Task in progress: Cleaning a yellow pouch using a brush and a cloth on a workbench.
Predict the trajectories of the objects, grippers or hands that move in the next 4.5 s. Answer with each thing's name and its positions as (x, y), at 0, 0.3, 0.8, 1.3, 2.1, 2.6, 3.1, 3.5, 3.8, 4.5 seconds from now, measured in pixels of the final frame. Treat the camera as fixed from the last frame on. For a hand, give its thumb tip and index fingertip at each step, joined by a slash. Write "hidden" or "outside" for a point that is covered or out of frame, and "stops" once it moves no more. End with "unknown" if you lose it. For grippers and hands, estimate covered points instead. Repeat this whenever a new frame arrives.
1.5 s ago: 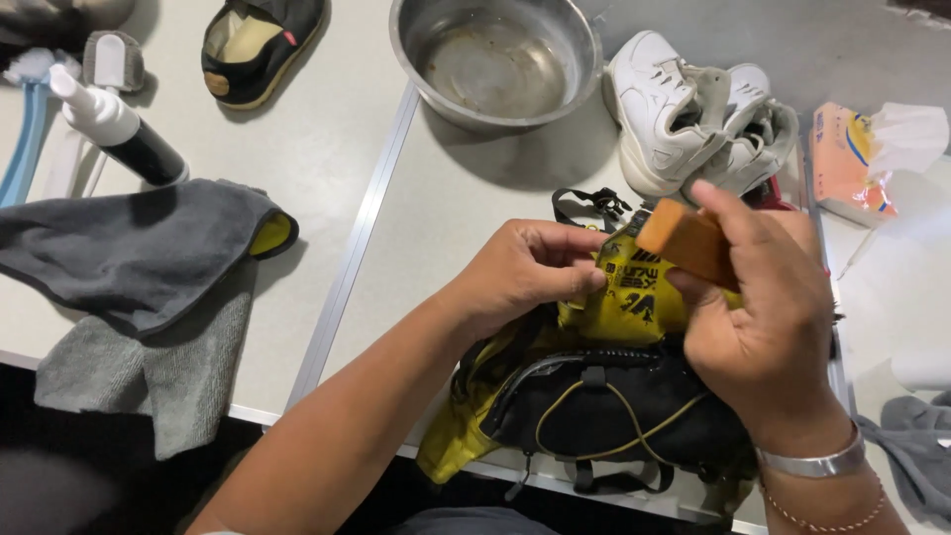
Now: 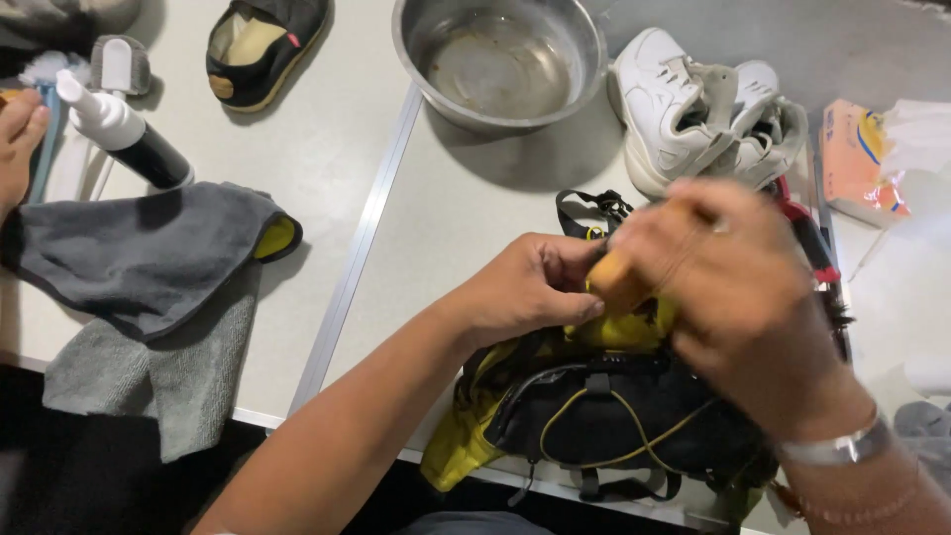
yellow and black waist pouch: (602, 374) (602, 380) (602, 378) (609, 383) (612, 384) (613, 385) (612, 388) (630, 375) (636, 373) (618, 380)
wooden brush with black bristles: (627, 270) (609, 297) (602, 301) (616, 311) (618, 280) (619, 282) (611, 278) (774, 144) (835, 176) (644, 249)
left hand: (605, 311)/(616, 300) (610, 327)/(626, 300) (607, 327)/(622, 297) (615, 329)/(632, 297) (605, 312)/(624, 288) (604, 315)/(629, 288) (607, 316)/(620, 295) (603, 324)/(643, 244) (606, 323)/(645, 261) (608, 320)/(635, 270)
right hand: (675, 273)/(628, 220) (630, 298)/(599, 267) (627, 306)/(594, 277) (628, 309)/(597, 283) (598, 304)/(616, 239) (596, 314)/(615, 245) (600, 294)/(612, 244) (813, 164)/(787, 123) (787, 205)/(861, 131) (683, 254)/(651, 206)

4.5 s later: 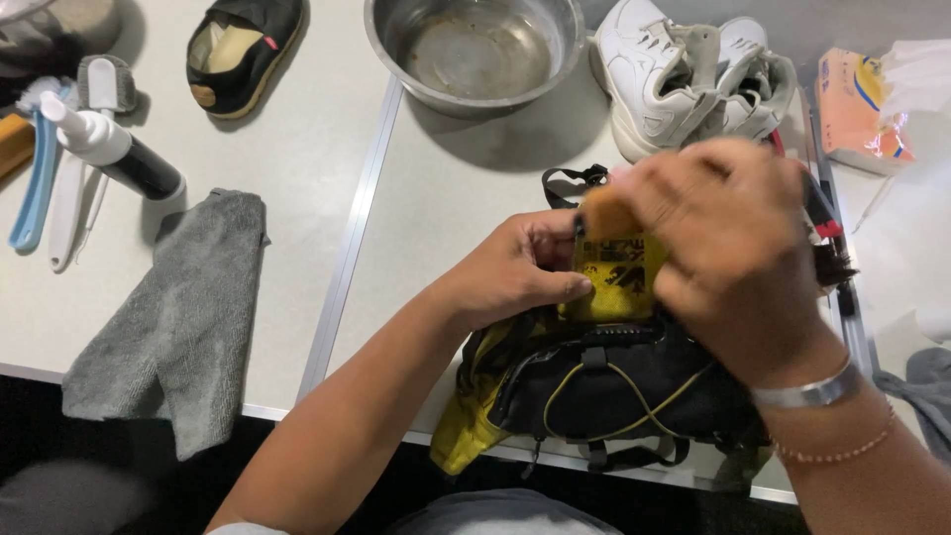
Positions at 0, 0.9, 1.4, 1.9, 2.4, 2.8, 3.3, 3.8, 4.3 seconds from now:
yellow and black waist pouch: (609, 349) (652, 341) (654, 344) (647, 345) (693, 256) (718, 265) (656, 282) (628, 326) (613, 327)
wooden brush with black bristles: (612, 211) (821, 291) stops
gray cloth with white tag: (921, 398) (921, 398) (921, 398) (753, 385) (635, 376) (661, 354) (689, 412) (839, 396) (757, 429)
left hand: (595, 290)/(619, 238) (596, 295)/(622, 236) (601, 300)/(626, 239) (596, 298)/(626, 228) (592, 290)/(604, 285) (517, 282)/(599, 246) (594, 239)/(581, 257) (592, 220)/(608, 229) (588, 221)/(600, 222)
right hand: (664, 217)/(626, 171) (785, 321)/(854, 278) unknown

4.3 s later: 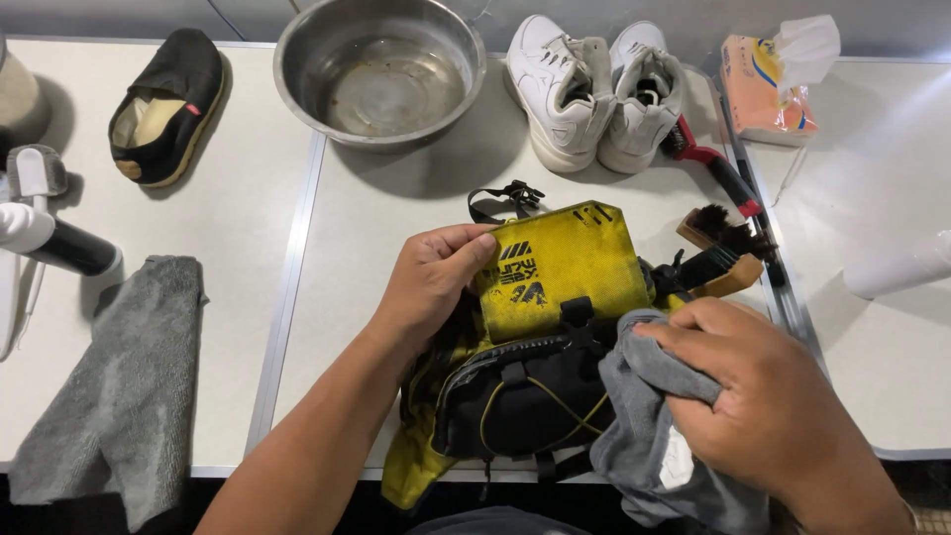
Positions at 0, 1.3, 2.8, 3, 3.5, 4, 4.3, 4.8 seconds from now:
yellow and black waist pouch: (535, 339) (537, 338) (596, 333) (566, 337) (542, 331) (561, 329) (558, 337) (553, 343)
gray cloth with white tag: (669, 424) (650, 413) (939, 390) stops
white foam pump bottle: (899, 267) (899, 267) (899, 267) (899, 267) (899, 267) (899, 267) (899, 267) (935, 280)
left hand: (493, 240)/(510, 239) (493, 243)/(509, 224) (583, 411)/(592, 356) (571, 425)/(593, 377) (564, 443)/(589, 376) (562, 430)/(589, 372) stops
right hand: (679, 378)/(632, 327) (677, 387)/(649, 327) (901, 379)/(915, 364) (717, 376)/(722, 348) (616, 288)/(610, 262) (670, 297)/(688, 265) (884, 282)/outside (901, 270)/(896, 274)

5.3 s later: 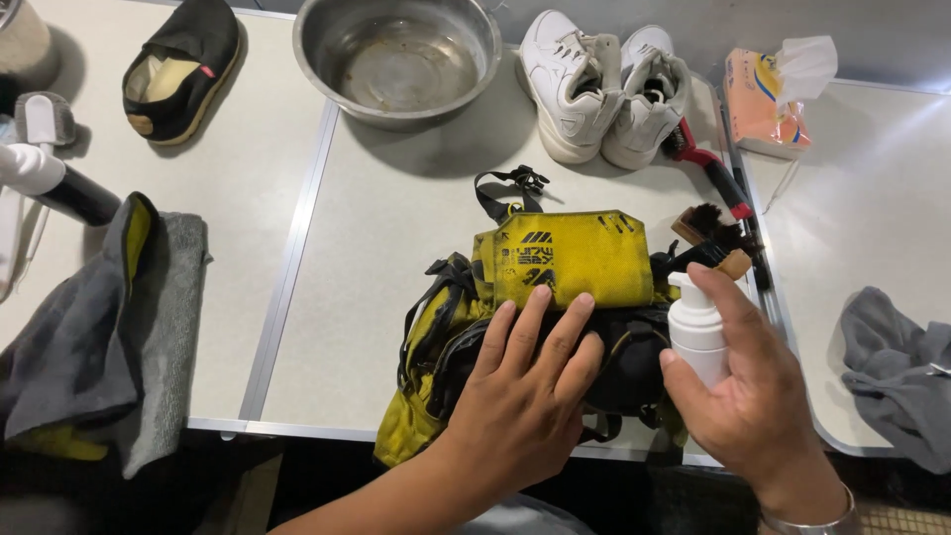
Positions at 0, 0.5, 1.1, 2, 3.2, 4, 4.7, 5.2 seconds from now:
yellow and black waist pouch: (553, 315) (553, 316) (548, 314) (562, 315) (556, 313) (532, 294) (518, 292) (539, 298)
wooden brush with black bristles: (721, 260) (721, 260) (721, 260) (721, 260) (740, 222) (404, 34) (395, 15) outside
white foam pump bottle: (697, 330) (662, 326) (680, 325) (937, 286) (877, 239) stops
left hand: (569, 397)/(596, 344) (563, 385)/(587, 342) (564, 387)/(588, 343) (568, 390)/(593, 346) (567, 385)/(587, 340) (583, 332)/(565, 335) (574, 329)/(558, 323) (575, 353)/(577, 336)
right hand: (668, 360)/(695, 274) (653, 351)/(657, 276) (666, 358)/(709, 259) (892, 277)/outside (728, 246)/(767, 223) (429, 52)/(444, 55) (424, 25)/(434, 29) (479, 13)/outside

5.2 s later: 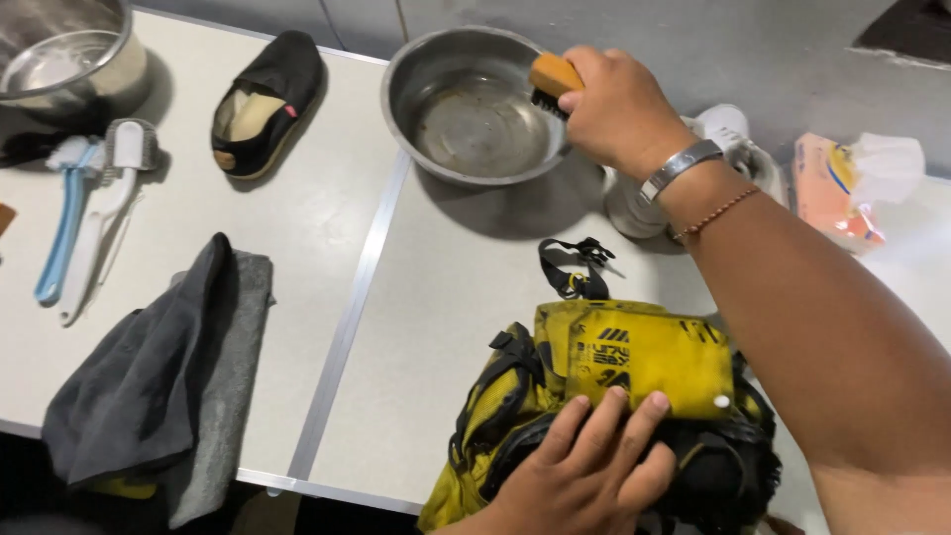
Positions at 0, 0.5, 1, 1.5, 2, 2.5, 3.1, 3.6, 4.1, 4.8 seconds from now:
yellow and black waist pouch: (621, 409) (629, 423) (633, 431) (628, 428) (627, 426) (624, 425) (631, 421) (636, 419) (639, 428) (640, 433)
wooden brush with black bristles: (554, 80) (864, 433) (779, 475) (762, 476) (750, 454) (763, 463) (762, 465) (842, 500) (775, 453) (767, 438)
left hand: (660, 481)/(660, 458) (648, 499)/(703, 426) (652, 509)/(704, 432) (654, 512)/(689, 437) (659, 509)/(677, 445) (657, 507)/(676, 443) (653, 506)/(672, 438) (648, 504)/(675, 438) (675, 530)/(671, 446) (659, 491)/(670, 463)
right hand: (577, 99)/(571, 77) (829, 424)/(820, 352) (803, 435)/(741, 384) (790, 433)/(728, 397) (775, 433)/(713, 387) (780, 444)/(721, 401) (804, 441)/(744, 398) (833, 474)/(796, 420) (780, 455)/(721, 393) (786, 433)/(730, 373)

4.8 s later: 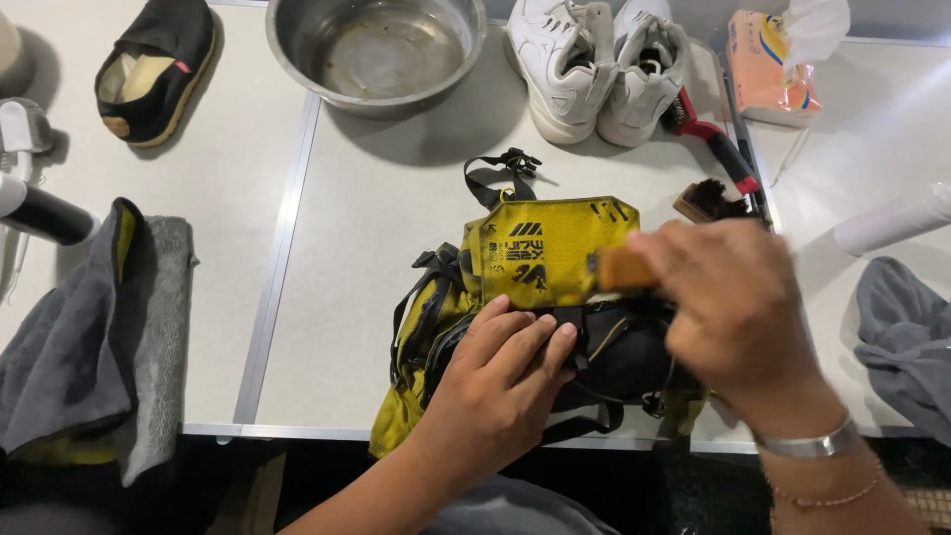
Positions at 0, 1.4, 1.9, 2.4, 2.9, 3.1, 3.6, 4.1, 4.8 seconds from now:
yellow and black waist pouch: (547, 312) (562, 315) (559, 313) (556, 314) (556, 312) (553, 320) (559, 318) (566, 308) (571, 320)
wooden brush with black bristles: (627, 267) (659, 251) (640, 258) (617, 274) (575, 312) (625, 271) (643, 263) (748, 250) (734, 306)
left hand: (570, 365)/(575, 334) (571, 365)/(576, 339) (575, 369)/(576, 344) (572, 372)/(574, 348) (574, 369)/(575, 347) (574, 370)/(574, 348) (574, 369)/(574, 348) (568, 360)/(563, 318) (542, 259)/(599, 221)
right hand: (697, 291)/(634, 240) (706, 255)/(650, 233) (713, 281)/(643, 237) (699, 292)/(632, 244) (669, 323)/(592, 274) (694, 285)/(622, 250) (705, 287)/(644, 243) (765, 275)/(786, 226) (741, 317)/(762, 279)

